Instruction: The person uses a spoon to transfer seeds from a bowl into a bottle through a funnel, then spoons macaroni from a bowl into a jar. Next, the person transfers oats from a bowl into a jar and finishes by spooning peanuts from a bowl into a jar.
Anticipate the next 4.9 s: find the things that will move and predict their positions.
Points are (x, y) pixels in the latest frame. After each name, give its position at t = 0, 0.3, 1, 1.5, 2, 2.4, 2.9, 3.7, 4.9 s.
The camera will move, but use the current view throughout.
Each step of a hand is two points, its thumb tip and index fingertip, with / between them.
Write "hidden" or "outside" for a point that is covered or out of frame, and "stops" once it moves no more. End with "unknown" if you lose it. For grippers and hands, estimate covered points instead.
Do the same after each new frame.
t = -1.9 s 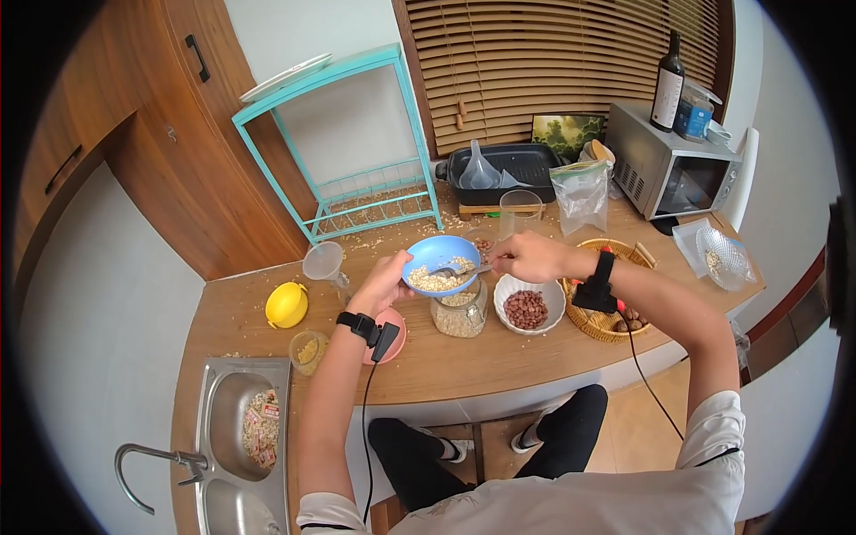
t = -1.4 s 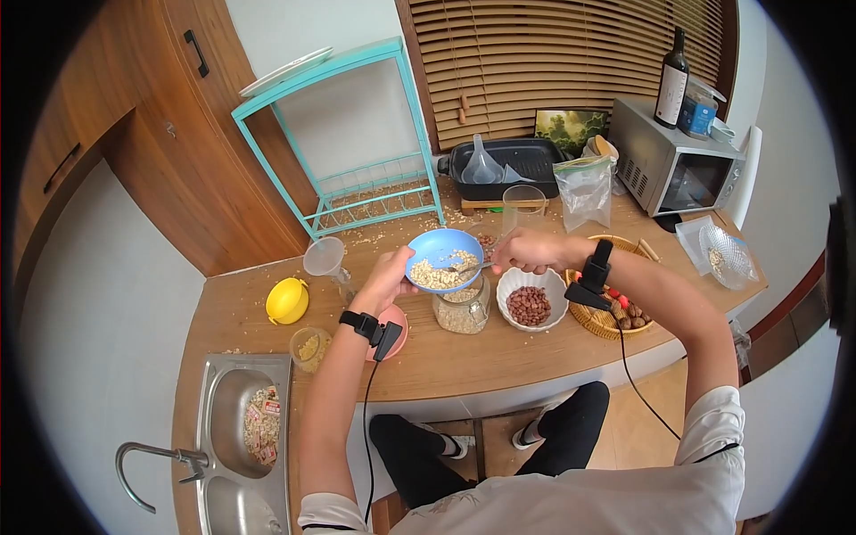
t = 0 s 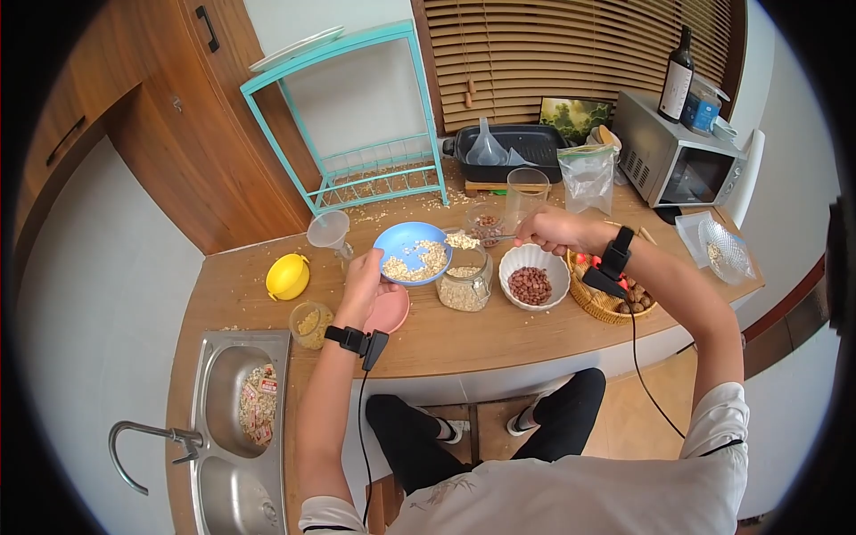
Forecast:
blue plastic bowl: (412, 253) (407, 252) (412, 241) (433, 243) (444, 243) (448, 237) (434, 235) (413, 233) (432, 231)
metal spoon: (487, 238) (491, 244) (485, 246) (473, 221) (461, 246) (466, 253) (472, 241) (493, 250) (480, 218)
left hand: (379, 249)/(391, 257) (375, 248)/(387, 255) (381, 240)/(396, 247) (398, 238)/(413, 246) (410, 232)/(421, 245) (414, 226)/(425, 238) (404, 229)/(414, 239) (382, 233)/(395, 241) (399, 228)/(413, 236)
right hand: (521, 236)/(521, 244) (525, 240)/(524, 253) (528, 263)/(525, 249) (509, 230)/(511, 222) (491, 248)/(487, 252) (492, 255)/(487, 263) (504, 244)/(501, 252) (527, 254)/(522, 261) (522, 237)/(518, 224)

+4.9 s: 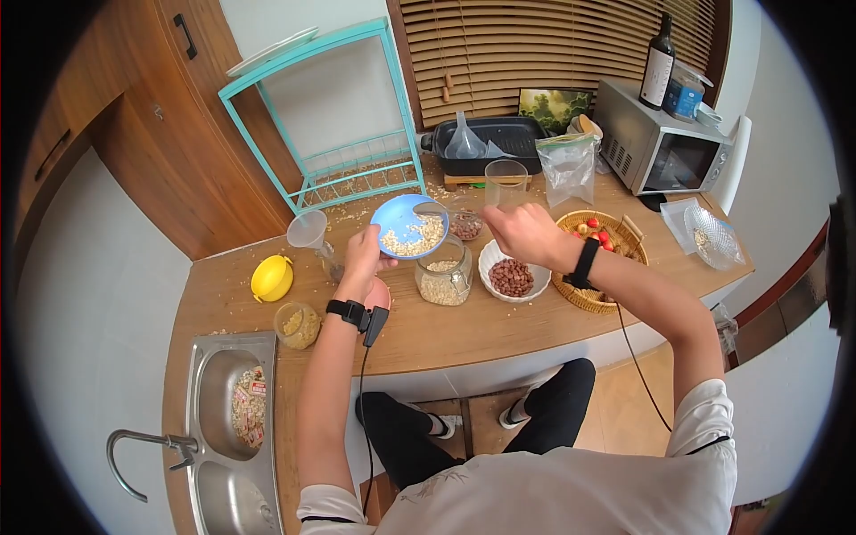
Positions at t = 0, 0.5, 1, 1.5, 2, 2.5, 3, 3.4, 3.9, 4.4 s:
blue plastic bowl: (409, 226) (415, 231) (413, 234) (413, 226) (409, 228) (394, 230) (388, 229) (390, 228) (401, 225) (416, 223)
metal spoon: (455, 211) (449, 205) (453, 231) (441, 237) (444, 232) (464, 232) (469, 247) (467, 249) (458, 216) (459, 210)
left hand: (375, 225)/(390, 232) (382, 229)/(393, 239) (379, 229)/(390, 239) (382, 223)/(393, 232) (376, 227)/(391, 236) (364, 233)/(378, 240) (357, 233)/(372, 238) (359, 233)/(373, 238) (370, 226)/(383, 234) (383, 220)/(395, 224)
right hand: (498, 229)/(493, 216) (485, 211)/(486, 202) (483, 225)/(480, 229) (471, 236)/(469, 243) (474, 230)/(472, 237) (500, 232)/(495, 240) (500, 242)/(489, 242) (507, 265)/(500, 250) (502, 232)/(494, 218) (498, 232)/(493, 220)

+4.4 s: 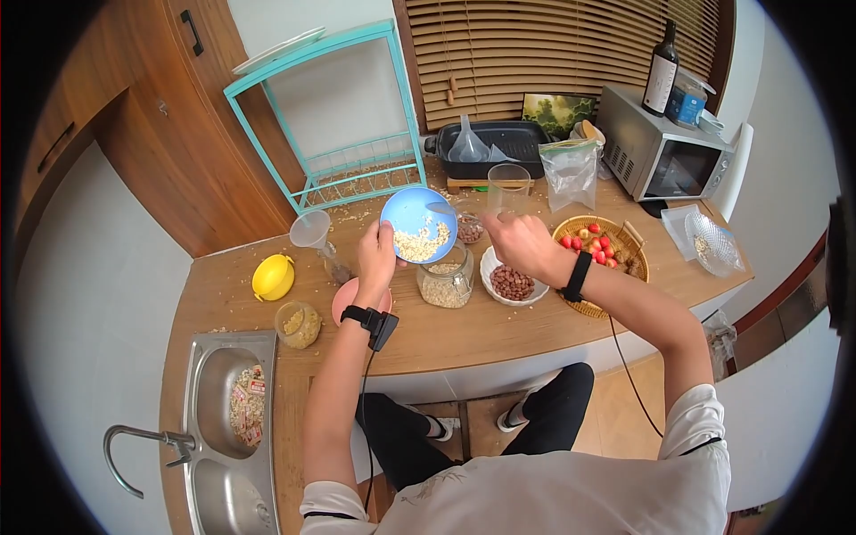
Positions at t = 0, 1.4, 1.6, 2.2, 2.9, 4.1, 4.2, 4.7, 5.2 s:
blue plastic bowl: (419, 225) (430, 220) stops
metal spoon: (463, 213) (474, 238) (474, 243) (470, 242) (471, 238) (469, 251) (470, 248) (469, 243) (468, 258)
left hand: (386, 221)/(398, 226) (401, 225)/(398, 211) (401, 227)/(397, 211) (404, 232)/(397, 214) (407, 235)/(398, 217) (416, 240)/(404, 219) stops
right hand: (501, 235)/(496, 223) (513, 265)/(508, 250) (508, 269)/(505, 255) (503, 271)/(502, 259) (508, 266)/(503, 252) (507, 278)/(499, 261) (505, 276)/(498, 259) (508, 277)/(499, 254) (502, 288)/(502, 276)

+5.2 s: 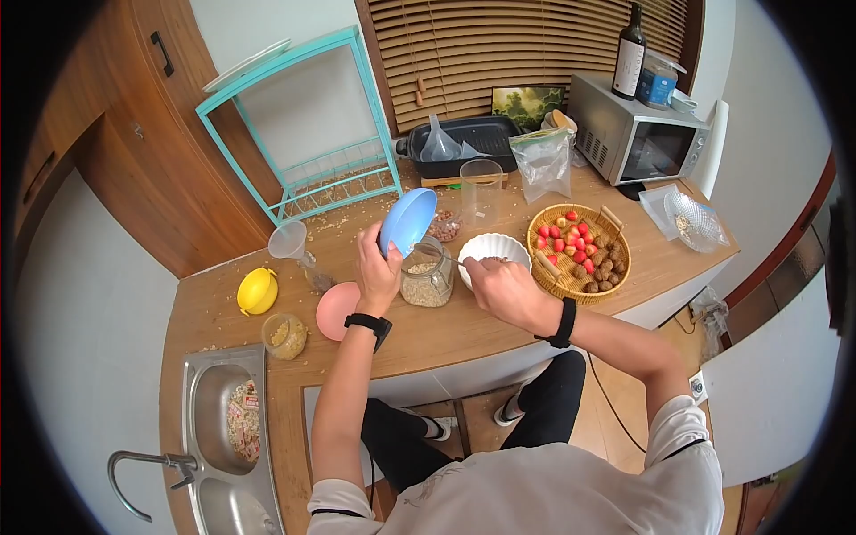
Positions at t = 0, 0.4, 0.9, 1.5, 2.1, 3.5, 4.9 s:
blue plastic bowl: (408, 222) (410, 225) (412, 225) (387, 221) (364, 232) (376, 238) (374, 241)
metal spoon: (443, 255) (442, 249) (445, 255) (456, 246) (518, 266) (515, 281) (513, 280)
left hand: (394, 243)/(378, 223) (396, 248)/(381, 225) (398, 249)/(383, 226) (374, 241)/(359, 227) (341, 242)/(354, 254) (377, 226)/(376, 250) (390, 227)/(388, 217)
right hand: (480, 282)/(479, 270) (479, 270)/(476, 260) (482, 280)/(475, 262) (491, 273)/(489, 264) (546, 288)/(541, 292) (546, 297)/(544, 305) (544, 297)/(543, 305)

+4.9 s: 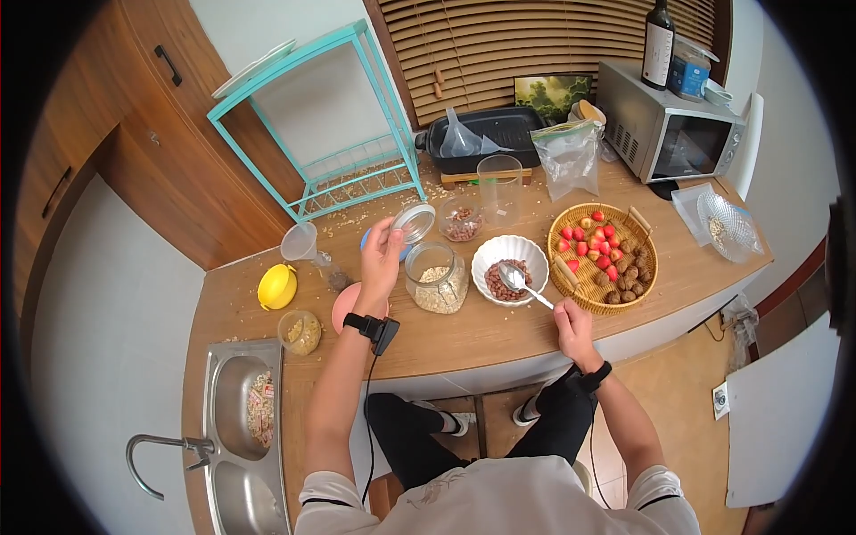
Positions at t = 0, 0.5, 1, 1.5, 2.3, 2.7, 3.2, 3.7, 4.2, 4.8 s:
metal spoon: (527, 288) (527, 289) (527, 288) (528, 288) (546, 266) (577, 246) (565, 251) (565, 252) (566, 230) (562, 233)
glass oat jar with hinged lid: (437, 280) (437, 280) (439, 283) (427, 286) (417, 284) stops
white fluted bowl: (510, 270) (510, 270) (510, 270) (510, 270) (510, 270) (509, 270) (508, 277) (516, 276) (527, 272) (533, 275)
small clear peanut jar: (460, 221) (460, 221) (460, 221) (460, 221) (460, 221) (460, 221) (460, 221) (460, 221) (466, 219) (477, 233)
left hand: (397, 231)/(397, 219) (413, 264)/(410, 249) (435, 291)/(436, 264) (425, 295)/(429, 271) (502, 299)/(475, 286) (503, 292)/(494, 277) (498, 298)/(488, 284) (508, 312)/(476, 279) (469, 230)/(453, 185) (477, 250)/(477, 213)
right hand: (559, 308)/(558, 315) (560, 308)/(558, 316) (560, 307)/(558, 316) (560, 306)/(558, 315) (569, 295)/(564, 300) (586, 279)/(579, 286) (577, 284)/(571, 285) (579, 286)/(573, 288) (540, 273)/(564, 276) (547, 279)/(554, 279)

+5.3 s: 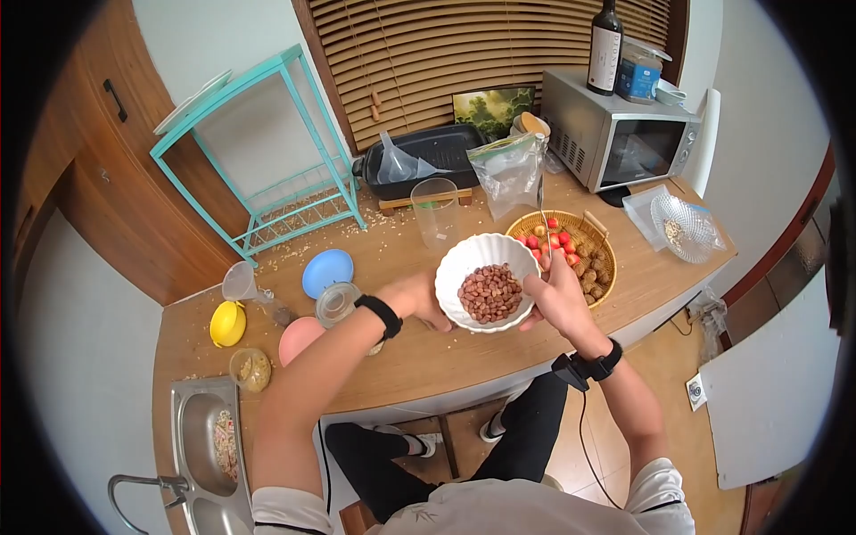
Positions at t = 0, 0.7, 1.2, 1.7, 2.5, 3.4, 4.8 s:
metal spoon: (544, 218) (486, 173) (474, 179) (458, 232) (467, 274) (464, 288) (454, 268)
white fluted bowl: (488, 282) (419, 244) (414, 238) (423, 245) (424, 254) (421, 260) (424, 253)
small clear peanut jar: (427, 280) (446, 310) stops
left hand: (447, 334)/(456, 292) (393, 238)/(422, 247) (389, 237)/(405, 236) (393, 247)/(405, 245) (395, 263)/(402, 251) (393, 269)/(398, 249) (400, 260)/(413, 248)
right hand: (527, 276)/(537, 267) (474, 239)/(483, 227) (502, 216)/(510, 221) (498, 257)/(499, 247) (497, 301)/(501, 301) (493, 321)/(498, 319) (473, 278)/(479, 291)

